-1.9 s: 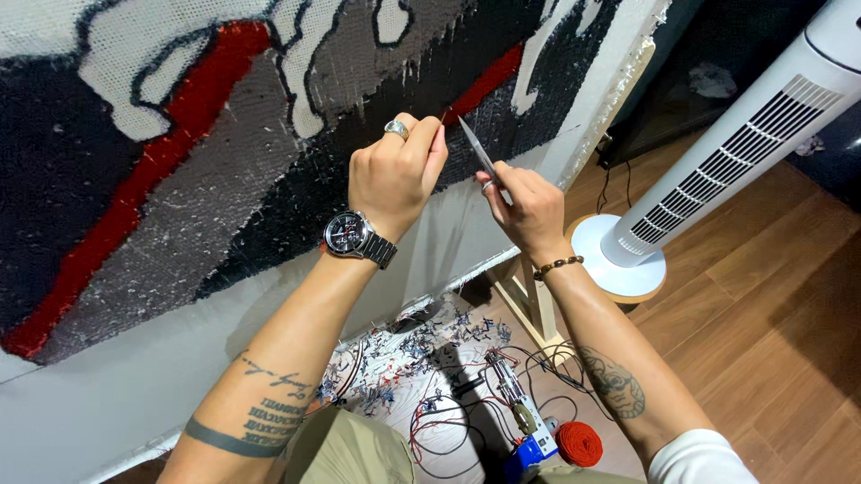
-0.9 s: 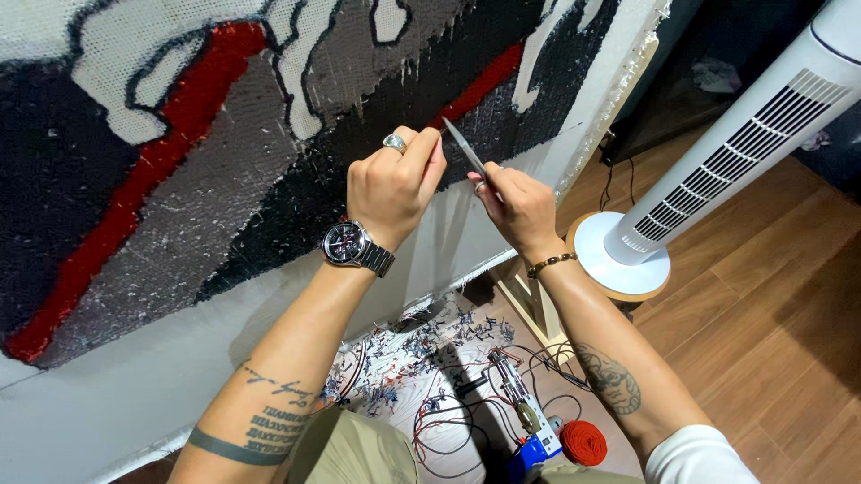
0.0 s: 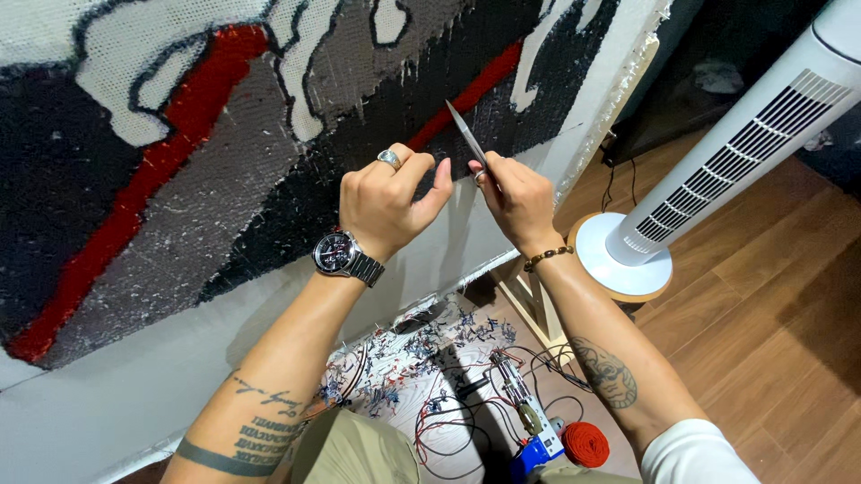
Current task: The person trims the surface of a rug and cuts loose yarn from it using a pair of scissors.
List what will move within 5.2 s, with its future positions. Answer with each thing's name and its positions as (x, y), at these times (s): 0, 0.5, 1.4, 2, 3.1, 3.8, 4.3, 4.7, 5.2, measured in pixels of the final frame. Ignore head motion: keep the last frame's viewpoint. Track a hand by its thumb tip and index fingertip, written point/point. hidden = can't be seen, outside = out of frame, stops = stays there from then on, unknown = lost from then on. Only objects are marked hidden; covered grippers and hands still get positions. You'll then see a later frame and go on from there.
metal scissors: (472, 144) (506, 172) (460, 205) (452, 196) (457, 203) (454, 206) (448, 205) (444, 206) (440, 206)
left hand: (445, 168)/(431, 167) (444, 177)/(433, 158) (414, 173)/(412, 172) (417, 183)/(415, 179) (409, 177)/(404, 176) (408, 188)/(406, 172) (405, 197)/(406, 189) (407, 185)/(408, 175) (403, 193)/(406, 185)
right hand: (478, 169)/(482, 160) (489, 199)/(507, 184) (464, 232)/(476, 215) (457, 216)/(466, 199) (461, 226)/(473, 206) (463, 225)/(472, 209) (456, 224)/(465, 207) (448, 223)/(459, 206) (447, 221)/(451, 210)

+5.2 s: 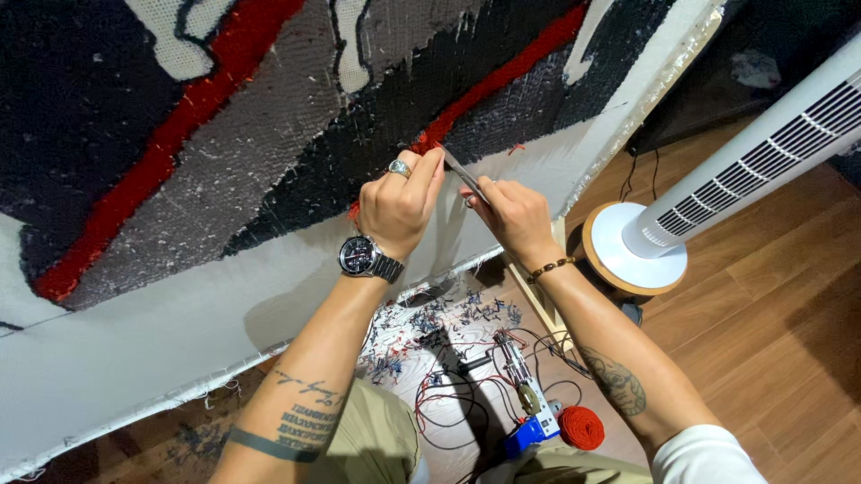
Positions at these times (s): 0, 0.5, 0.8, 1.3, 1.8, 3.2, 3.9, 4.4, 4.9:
metal scissors: (467, 179) (483, 180) (475, 175) (467, 173) (463, 172) (420, 231) (387, 302) (381, 306) (484, 222)
left hand: (435, 160)/(438, 153) (443, 159)/(438, 151) (424, 144)/(424, 136) (416, 165)/(416, 160) (427, 158)/(427, 153) (432, 233)/(422, 254) (397, 303)/(400, 312) (393, 307)/(396, 327) (452, 176)/(460, 199)
right hand: (472, 195)/(478, 184) (482, 199)/(496, 177) (478, 195)/(491, 176) (471, 192)/(482, 175) (469, 189)/(479, 174) (419, 161)/(430, 143) (441, 134)/(445, 134) (433, 151)/(449, 134) (461, 235)/(468, 219)

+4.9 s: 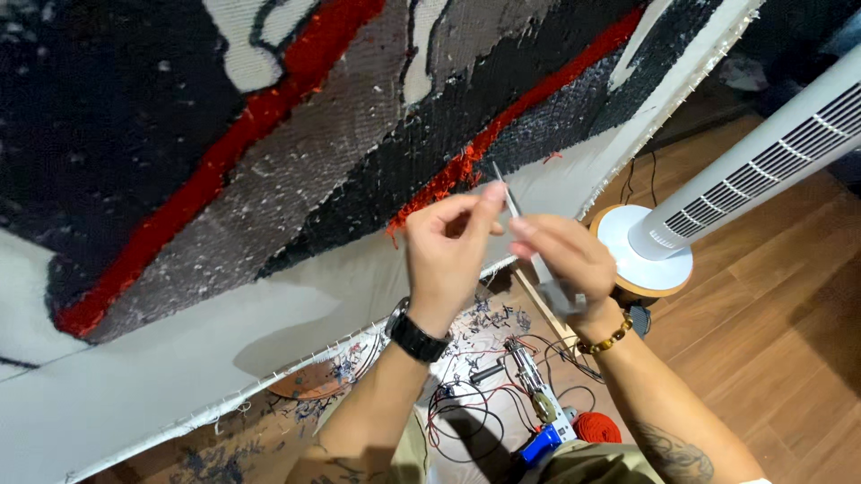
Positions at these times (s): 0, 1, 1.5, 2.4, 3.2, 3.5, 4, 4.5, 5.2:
metal scissors: (527, 235) (585, 213) (582, 223) (558, 126) (527, 133) (524, 135) (547, 134) (536, 146) (524, 152)
left hand: (501, 189)/(505, 212) (460, 167)/(451, 168) (477, 165)/(473, 166) (472, 156)/(472, 151) (475, 159)/(473, 155) (477, 158)/(473, 154) (504, 190)/(496, 184) (462, 166)/(463, 171) (471, 176)/(472, 175)
right hand: (502, 249)/(511, 232) (649, 243)/(573, 183) (567, 239)/(545, 257) (577, 147)/(579, 96) (567, 123)/(547, 106) (576, 119)/(544, 108) (573, 140)/(565, 102) (572, 149)/(579, 131) (558, 152)/(558, 135)

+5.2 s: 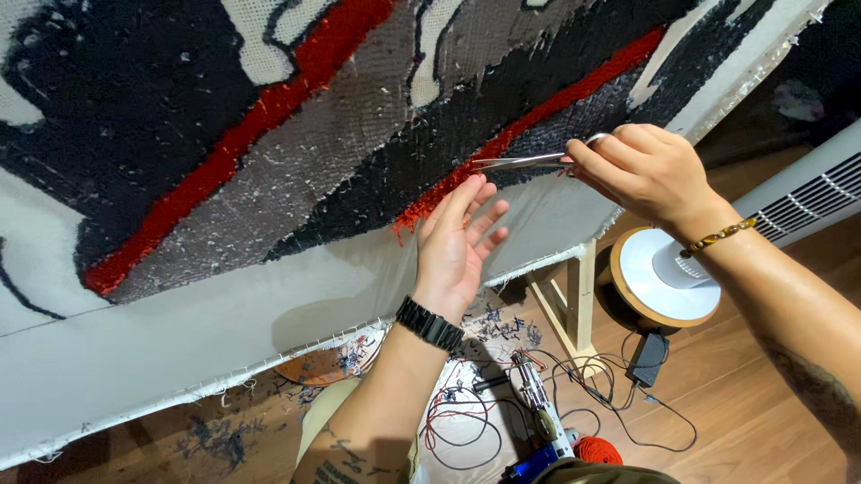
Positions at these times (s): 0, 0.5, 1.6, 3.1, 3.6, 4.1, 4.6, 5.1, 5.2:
metal scissors: (538, 161) (546, 172) (541, 170) (543, 168) (539, 171) (534, 170) (542, 175) (526, 176) (524, 175)
left hand: (479, 179)/(482, 179) (468, 214)/(495, 231) (494, 197)/(498, 206) (465, 179)/(481, 186) (481, 191)/(482, 192) (478, 189)/(483, 188) (464, 206)/(464, 212) (462, 197)/(464, 201) (462, 199)/(465, 200)
right hand: (573, 163)/(573, 147) (577, 171)/(579, 158) (578, 167)/(571, 152) (574, 173)/(575, 152) (569, 169)/(568, 154) (567, 165)/(560, 155) (572, 175)/(572, 160) (561, 172)/(557, 160) (559, 172)/(554, 159)

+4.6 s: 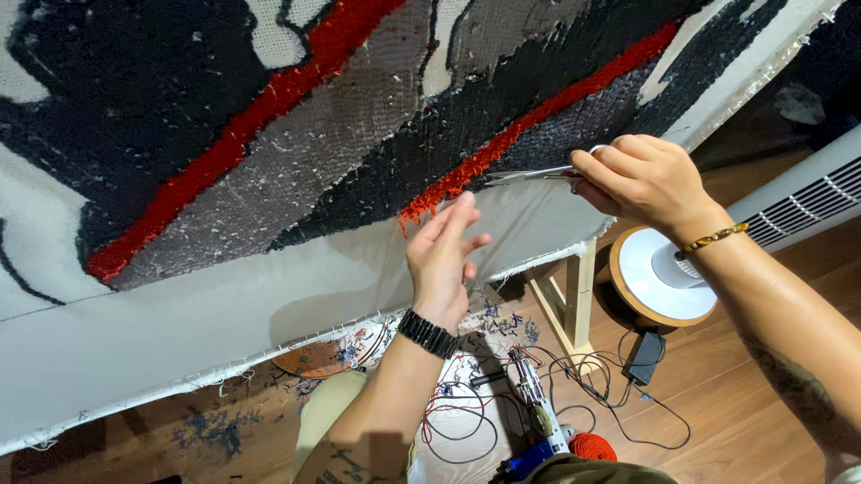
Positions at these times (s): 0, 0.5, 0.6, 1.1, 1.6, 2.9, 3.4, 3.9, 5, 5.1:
metal scissors: (548, 172) (531, 172) (529, 171) (527, 171) (530, 172) (521, 175) (516, 176) (528, 177) (494, 187) (494, 186)
left hand: (469, 202)/(468, 207) (466, 192)/(468, 196) (466, 194)/(469, 195) (457, 204)/(452, 207) (458, 191)/(451, 201) (455, 199)/(458, 202) (458, 197)/(456, 196) (491, 233)/(481, 227) (441, 214)/(440, 213) (440, 213)/(439, 212)
right hand: (577, 173)/(577, 157) (566, 170)/(563, 157) (564, 169)/(560, 156) (563, 167)/(557, 157) (564, 169)/(564, 155) (561, 168)/(551, 158) (553, 170)/(545, 159) (558, 177)/(552, 156) (530, 185)/(519, 173) (528, 184)/(521, 173)

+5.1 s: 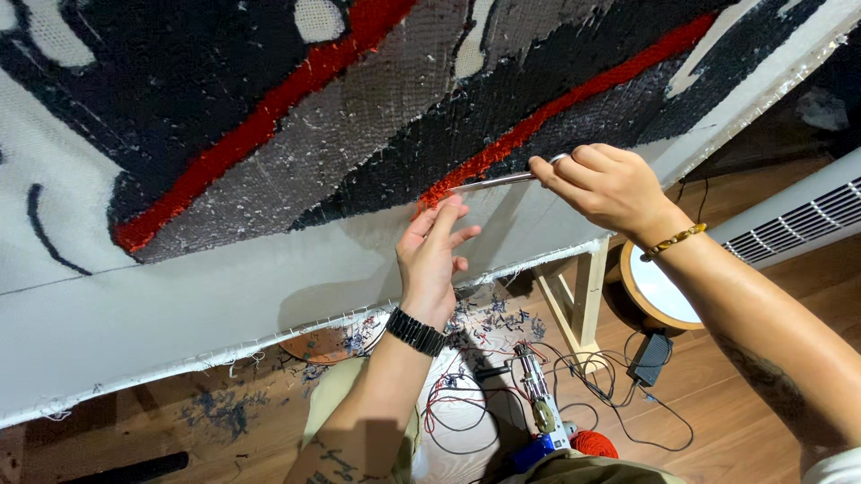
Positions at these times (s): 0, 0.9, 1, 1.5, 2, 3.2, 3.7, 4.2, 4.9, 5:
metal scissors: (513, 177) (503, 180) (500, 180) (493, 178) (512, 181) (503, 180) (508, 180) (498, 180) stops
left hand: (458, 202)/(456, 202) (428, 202)/(426, 199) (426, 202)/(425, 200) (428, 205)/(426, 203) (443, 210)/(437, 200) (446, 202)/(445, 207) (439, 200)/(439, 206) (439, 202)/(440, 206) (431, 205)/(432, 208) (431, 205)/(432, 207)
right hand: (547, 176)/(540, 165) (538, 177)/(524, 160) (534, 177)/(523, 162) (532, 174)/(517, 161) (547, 182)/(535, 162) (540, 174)/(526, 163) (550, 173)/(534, 159) (539, 166)/(519, 159) stops

